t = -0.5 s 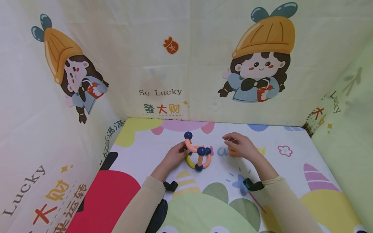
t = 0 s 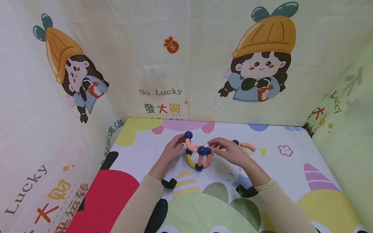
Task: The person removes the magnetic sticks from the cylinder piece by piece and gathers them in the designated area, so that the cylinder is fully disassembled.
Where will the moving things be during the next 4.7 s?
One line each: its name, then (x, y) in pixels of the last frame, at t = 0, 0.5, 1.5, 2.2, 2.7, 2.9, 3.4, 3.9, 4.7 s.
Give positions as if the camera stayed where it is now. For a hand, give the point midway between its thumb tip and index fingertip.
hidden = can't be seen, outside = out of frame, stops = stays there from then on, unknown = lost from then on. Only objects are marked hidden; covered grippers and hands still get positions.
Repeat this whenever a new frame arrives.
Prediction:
dark blue magnetic ball: (202, 151) (202, 151) (202, 150) (202, 149) (202, 150) (201, 150) (201, 150) (200, 149) (226, 141)
left hand: (184, 139) (195, 148) (194, 152) (194, 144) (189, 138) (185, 136) (190, 148) stops
right hand: (209, 148) (200, 150) (198, 152) (198, 151) (197, 151) (197, 151) (197, 152) (196, 152) (225, 141)

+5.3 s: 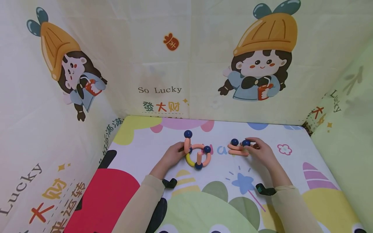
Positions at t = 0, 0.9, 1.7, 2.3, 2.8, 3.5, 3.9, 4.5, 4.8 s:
straight peach magnetic stick: (199, 158) (199, 158) (199, 158) (199, 158) (199, 158) (199, 158) (200, 157) (207, 152) (216, 151)
right hand: (247, 143) (248, 148) (248, 148) (236, 145) (212, 153) (197, 160) (197, 160) (206, 155) (215, 154)

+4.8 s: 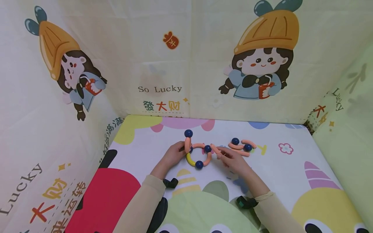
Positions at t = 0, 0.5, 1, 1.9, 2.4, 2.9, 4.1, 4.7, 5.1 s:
straight peach magnetic stick: (216, 151) (226, 151) (234, 155) (239, 157) (239, 157) (237, 157) (241, 158) stops
right hand: (216, 153) (228, 151) (233, 155) (239, 157) (240, 156) (233, 155) (189, 148) (185, 144) (186, 144)

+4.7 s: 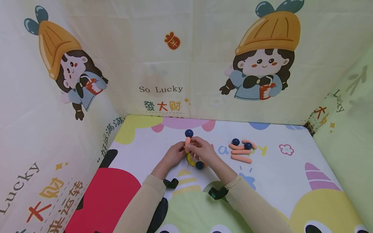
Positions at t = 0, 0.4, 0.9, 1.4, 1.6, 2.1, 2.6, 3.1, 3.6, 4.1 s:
curved peach magnetic stick: (188, 145) (189, 145) (190, 146) (203, 146) (212, 147) (231, 149) (247, 153) (255, 156) stops
right hand: (186, 145) (186, 144) (187, 144) (201, 145) (210, 146) (231, 148) (247, 152) (256, 157) stops

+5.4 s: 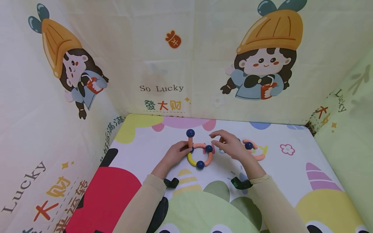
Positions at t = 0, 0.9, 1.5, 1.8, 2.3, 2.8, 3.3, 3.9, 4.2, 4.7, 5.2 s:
dark blue magnetic ball: (191, 133) (191, 133) (190, 133) (191, 131) (192, 130) (202, 130) (217, 134) (246, 139) (256, 143) (260, 148) (258, 151)
right hand: (211, 140) (189, 133) (186, 133) (187, 133) (189, 130) (199, 129) (216, 133) (245, 138) (257, 142) (261, 148) (259, 151)

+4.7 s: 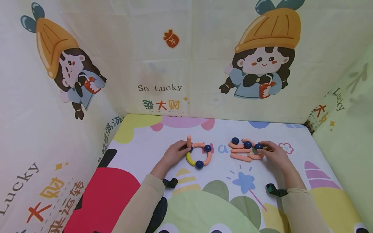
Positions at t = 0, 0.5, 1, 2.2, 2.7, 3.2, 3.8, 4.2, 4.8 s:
straight peach magnetic stick: (189, 142) (189, 142) (189, 142) (189, 142) (189, 142) (189, 141) (189, 141) (191, 140) (209, 140)
right hand: (260, 147) (258, 150) (259, 149) (225, 138) (196, 140) (188, 140) (187, 139) (189, 140) (207, 139)

